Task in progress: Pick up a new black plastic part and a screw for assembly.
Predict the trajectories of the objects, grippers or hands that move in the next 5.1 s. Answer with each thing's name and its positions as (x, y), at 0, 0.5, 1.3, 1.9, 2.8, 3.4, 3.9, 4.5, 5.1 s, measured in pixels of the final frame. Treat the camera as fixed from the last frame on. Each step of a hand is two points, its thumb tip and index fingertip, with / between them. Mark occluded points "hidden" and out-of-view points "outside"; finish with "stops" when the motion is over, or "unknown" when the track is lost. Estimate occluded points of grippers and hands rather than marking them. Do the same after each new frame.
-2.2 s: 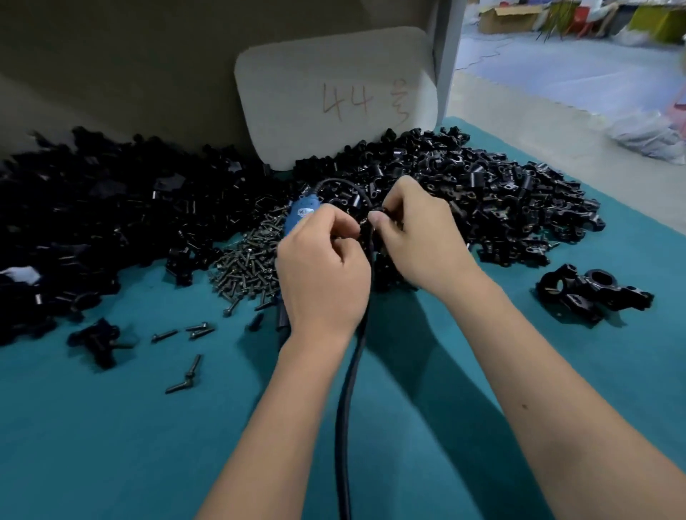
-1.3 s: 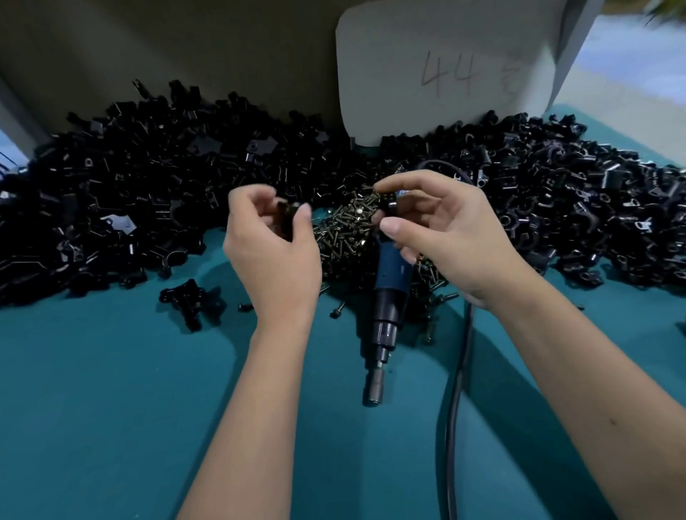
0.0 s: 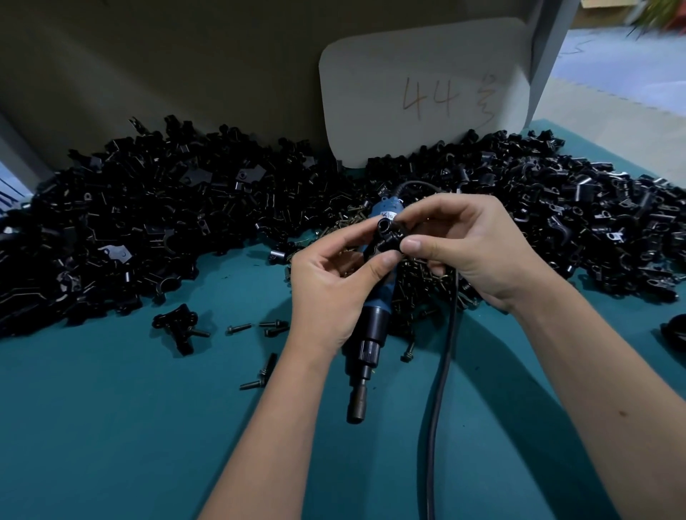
black plastic clamp base: (382, 243) (369, 241) (368, 238) (385, 246) (378, 247) (378, 246) (378, 247) (377, 252) (383, 252)
black plastic clamp cap: (389, 229) (373, 225) (373, 222) (388, 234) hidden hidden hidden hidden hidden
small metal screw: hidden hidden (410, 223) (385, 225) (368, 226) (369, 230) (370, 232) hidden hidden
left hand: (396, 253)/(386, 215) (373, 238)/(361, 223) (359, 236)/(368, 231) (376, 245)/(377, 234) (375, 243)/(370, 227) (378, 252)/(366, 234) (386, 254)/(377, 237) (395, 256)/(386, 243) (394, 256)/(383, 243)
right hand: (403, 246)/(399, 221) (408, 247)/(407, 238) (418, 224)/(421, 225) (399, 217)/(393, 214) (376, 219)/(376, 220) (379, 226)/(379, 224) (373, 215)/(395, 244) (379, 218)/(403, 256) (381, 221)/(408, 260)

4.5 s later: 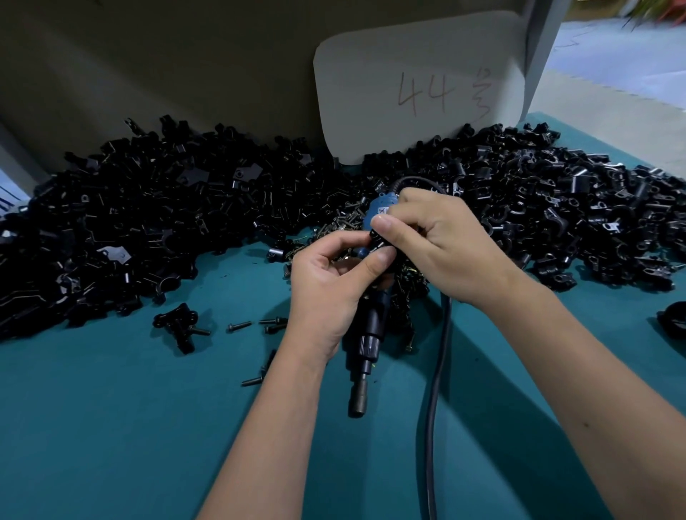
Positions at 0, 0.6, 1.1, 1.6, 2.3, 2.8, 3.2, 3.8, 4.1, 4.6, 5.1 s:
black plastic clamp base: (375, 247) (381, 247) (384, 247) (378, 245) (346, 235) (352, 237) (366, 239) (369, 241) (371, 241) (369, 241) (365, 235)
black plastic clamp cap: hidden hidden hidden hidden (344, 223) (353, 227) (367, 229) (370, 231) (372, 232) (371, 231) (365, 225)
small metal screw: hidden hidden hidden (374, 233) (331, 218) (336, 225) (349, 226) hidden hidden hidden hidden
small metal screw: (409, 343) (409, 343) (409, 343) (409, 343) hidden hidden (389, 221) (395, 228) (394, 228) (395, 227) (373, 212)
left hand: (393, 250)/(383, 238) (392, 251)/(381, 238) (398, 252)/(385, 240) (397, 250)/(383, 236) (342, 226)/(336, 230) (372, 242)/(349, 233) (387, 252)/(365, 237) (393, 256)/(368, 235) (390, 257)/(367, 238) (387, 255)/(367, 235) (385, 249)/(368, 227)
right hand: (376, 213)/(401, 250) (378, 216)/(405, 254) (383, 210)/(420, 255) (380, 222)/(401, 252) (397, 347)/(413, 320) (414, 232)/(404, 238) (391, 213)/(392, 232) (401, 214)/(387, 222) (402, 213)/(384, 219) (402, 217)/(391, 215) (380, 212)/(377, 220)

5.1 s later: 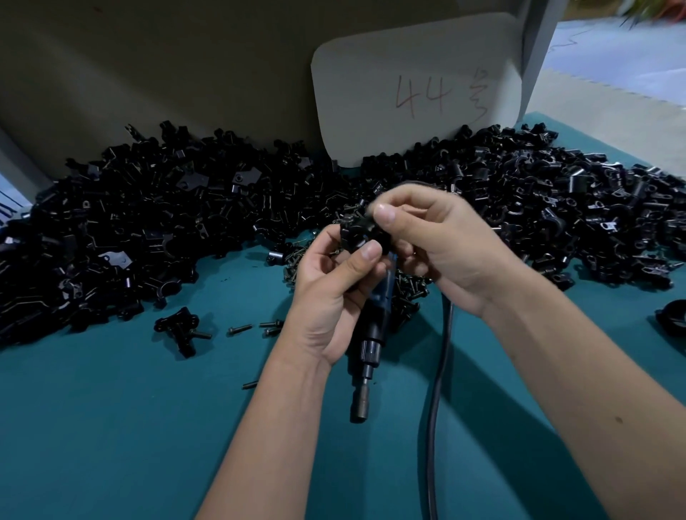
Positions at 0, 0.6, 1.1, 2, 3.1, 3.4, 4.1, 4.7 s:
black plastic clamp base: (363, 237) (357, 234) (360, 235) (351, 230) (351, 228) (351, 230) (358, 231) (358, 231)
black plastic clamp cap: (363, 227) (356, 224) (357, 225) (350, 220) (350, 219) (350, 220) (358, 221) (360, 221)
small metal screw: (370, 214) (366, 212) (362, 211) (356, 210) (355, 209) (356, 211) (369, 208) (370, 211)
left hand: (383, 251)/(366, 229) (370, 246)/(350, 227) (380, 248)/(362, 223) (366, 242)/(347, 213) (369, 241)/(356, 219) (366, 241)/(356, 220) (376, 243)/(364, 228) (382, 247)/(364, 228)
right hand: (378, 214)/(375, 222) (371, 218)/(378, 223) (371, 219)/(389, 226) (370, 211)/(359, 212) (364, 209)/(360, 215) (373, 209)/(361, 215) (373, 203)/(371, 217) (371, 212)/(377, 222)

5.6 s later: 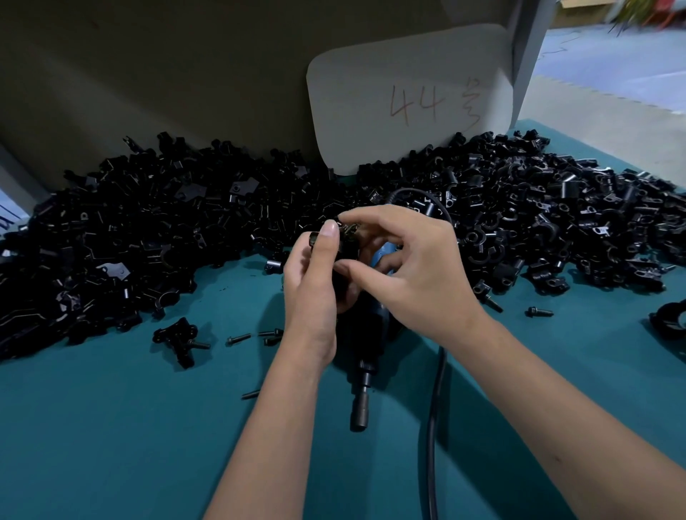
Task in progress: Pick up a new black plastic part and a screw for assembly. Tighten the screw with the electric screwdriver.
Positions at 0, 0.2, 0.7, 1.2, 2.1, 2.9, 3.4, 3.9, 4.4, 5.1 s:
blue electric screwdriver: (371, 310) (371, 310) (370, 305) (436, 219) (453, 212) (543, 173) (535, 178) (532, 179) (527, 178) (522, 180)
black plastic clamp base: (341, 244) (332, 251) (307, 263) (330, 264) (323, 262) (366, 276) (373, 279) (379, 280) stops
small metal screw: hidden hidden hidden hidden hidden (361, 266) (370, 268) (375, 270) stops
left hand: (335, 222)/(350, 242) (338, 231)/(338, 252) (315, 243)/(307, 265) (339, 238)/(333, 256) (334, 244)/(320, 270) (383, 264)/(368, 289) (392, 267)/(375, 294) (400, 271)/(383, 289) (401, 270)/(392, 293) (400, 271)/(385, 296)
right hand: (344, 261)/(347, 218) (338, 268)/(342, 222) (340, 282)/(395, 249) (450, 158)/(431, 172) (423, 176)/(436, 175) (557, 88)/(568, 104) (549, 94)/(557, 115) (542, 98)/(558, 105) (538, 95)/(558, 98) (532, 92)/(546, 101)

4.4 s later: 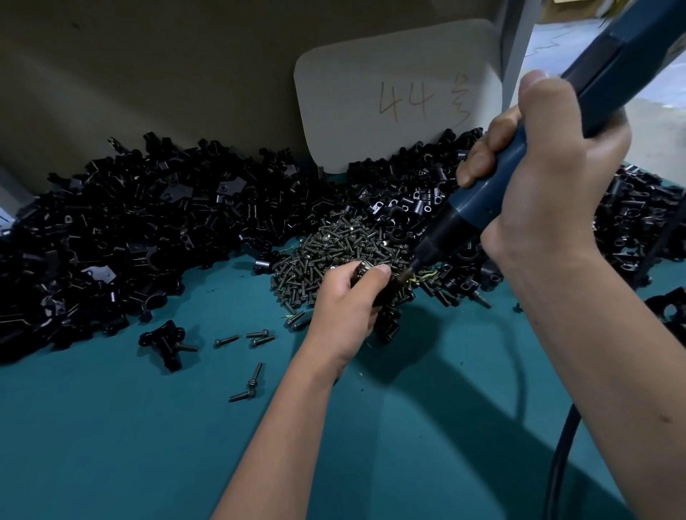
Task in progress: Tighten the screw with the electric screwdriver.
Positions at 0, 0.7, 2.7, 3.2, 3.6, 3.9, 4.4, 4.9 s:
blue electric screwdriver: (508, 174) (503, 175) hidden hidden hidden (541, 169) (535, 172) (533, 175)
black plastic clamp base: (369, 280) (368, 280) hidden hidden hidden (385, 286) (387, 287) (390, 289)

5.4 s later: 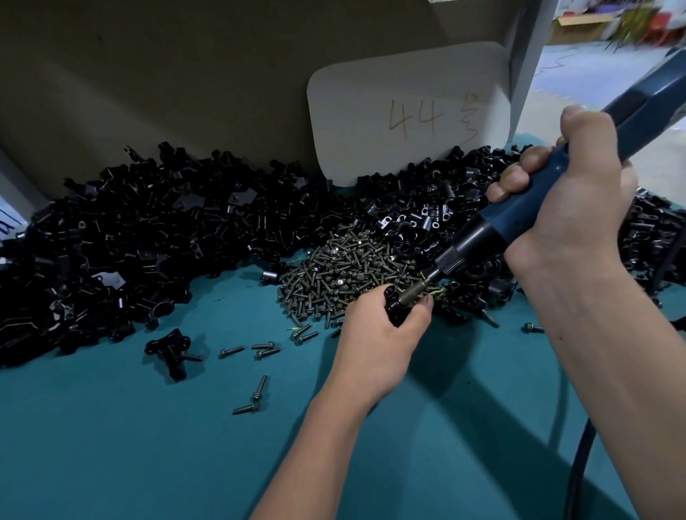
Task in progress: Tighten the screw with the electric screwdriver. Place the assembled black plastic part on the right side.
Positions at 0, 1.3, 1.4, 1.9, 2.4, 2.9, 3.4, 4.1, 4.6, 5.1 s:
blue electric screwdriver: (536, 195) (585, 185) (565, 198) (425, 279) (379, 306) stops
black plastic clamp base: (398, 307) (309, 283) (323, 284) (321, 279) (362, 267) hidden hidden outside stops
left hand: (432, 299)/(414, 322) (311, 257)/(330, 285) (292, 264)/(342, 275) (301, 262)/(341, 272) (343, 246)/(351, 278) (646, 302)/(645, 346) (681, 342)/(685, 382) (502, 303)/(514, 310) (308, 273)/(324, 275) (209, 341)/(193, 331)
right hand: (547, 120)/(559, 142) (640, 77)/(609, 127) (613, 95)/(591, 143) (391, 248)/(414, 228) (377, 214)/(374, 241) (609, 283)/(605, 311) (661, 305)/(644, 297) (507, 287)/(512, 266) (511, 213)/(523, 264) (289, 291)/(339, 301)

